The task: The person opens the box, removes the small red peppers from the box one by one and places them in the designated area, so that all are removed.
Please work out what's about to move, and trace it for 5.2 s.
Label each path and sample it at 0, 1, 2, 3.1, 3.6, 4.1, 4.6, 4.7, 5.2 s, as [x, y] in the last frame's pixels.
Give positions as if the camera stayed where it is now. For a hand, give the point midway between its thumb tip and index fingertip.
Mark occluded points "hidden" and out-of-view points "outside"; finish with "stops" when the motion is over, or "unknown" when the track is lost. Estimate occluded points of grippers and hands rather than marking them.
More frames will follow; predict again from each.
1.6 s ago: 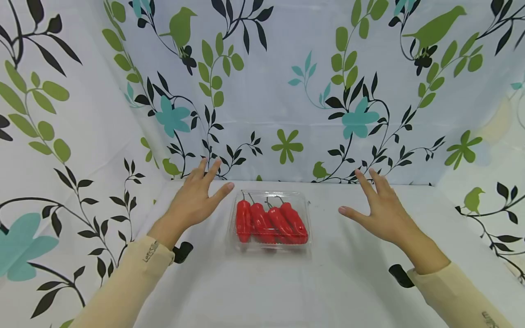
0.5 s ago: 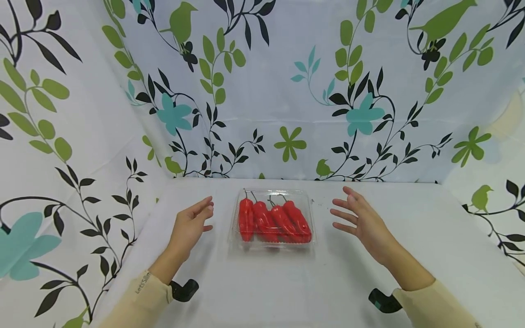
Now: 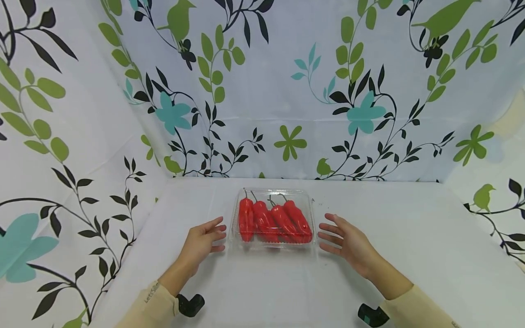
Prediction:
left hand: [218, 224] [225, 231] stops
right hand: [324, 215] [312, 231] [312, 234] [309, 237] [309, 237] [308, 236] [307, 236] stops

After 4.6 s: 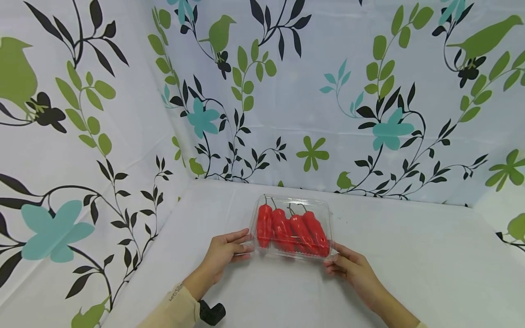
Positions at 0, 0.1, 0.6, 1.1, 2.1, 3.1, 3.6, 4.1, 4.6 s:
right hand: [326, 247] [326, 248] [324, 251] [324, 250] [325, 249] [324, 238] [314, 231] [312, 217] [311, 205]

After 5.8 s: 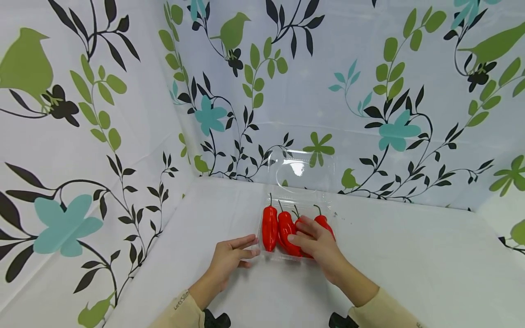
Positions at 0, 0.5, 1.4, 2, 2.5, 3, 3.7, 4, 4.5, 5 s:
small red pepper: [287, 231] [286, 230] [284, 227] [283, 227] [288, 225] [304, 219] [338, 211] [356, 216] [383, 227] [389, 232]
right hand: [289, 226] [285, 231] [283, 233] [283, 233] [287, 230] [302, 225] [336, 218] [353, 219] [379, 231] [386, 236]

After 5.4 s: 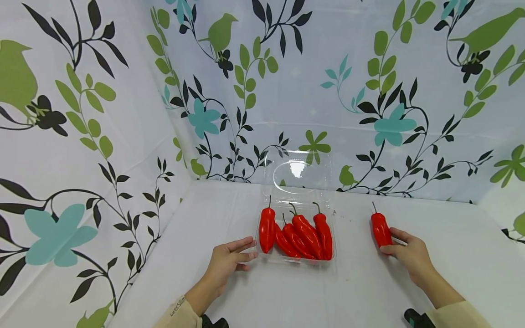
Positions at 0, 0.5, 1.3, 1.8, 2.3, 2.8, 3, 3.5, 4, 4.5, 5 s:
right hand: [382, 235] [382, 236] [384, 233] [376, 224] [352, 215] [321, 210] [308, 209] [283, 215] [272, 220] [267, 221] [266, 222]

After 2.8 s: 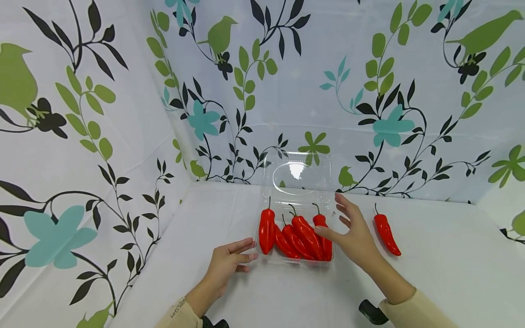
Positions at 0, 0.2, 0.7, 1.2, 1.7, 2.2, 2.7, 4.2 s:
right hand: [321, 211] [307, 210] [282, 216] [272, 221] [267, 222] [266, 223] stops

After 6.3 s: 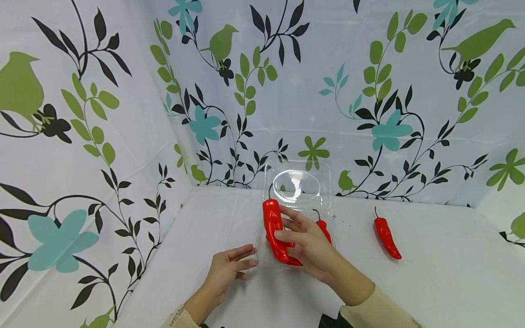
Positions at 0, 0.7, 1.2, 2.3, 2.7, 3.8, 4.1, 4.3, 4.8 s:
small red pepper: [274, 231] [297, 230] [323, 231] [390, 230] [406, 233] [407, 238] stops
right hand: [273, 219] [296, 216] [321, 217] [387, 218] [404, 222] [407, 231] stops

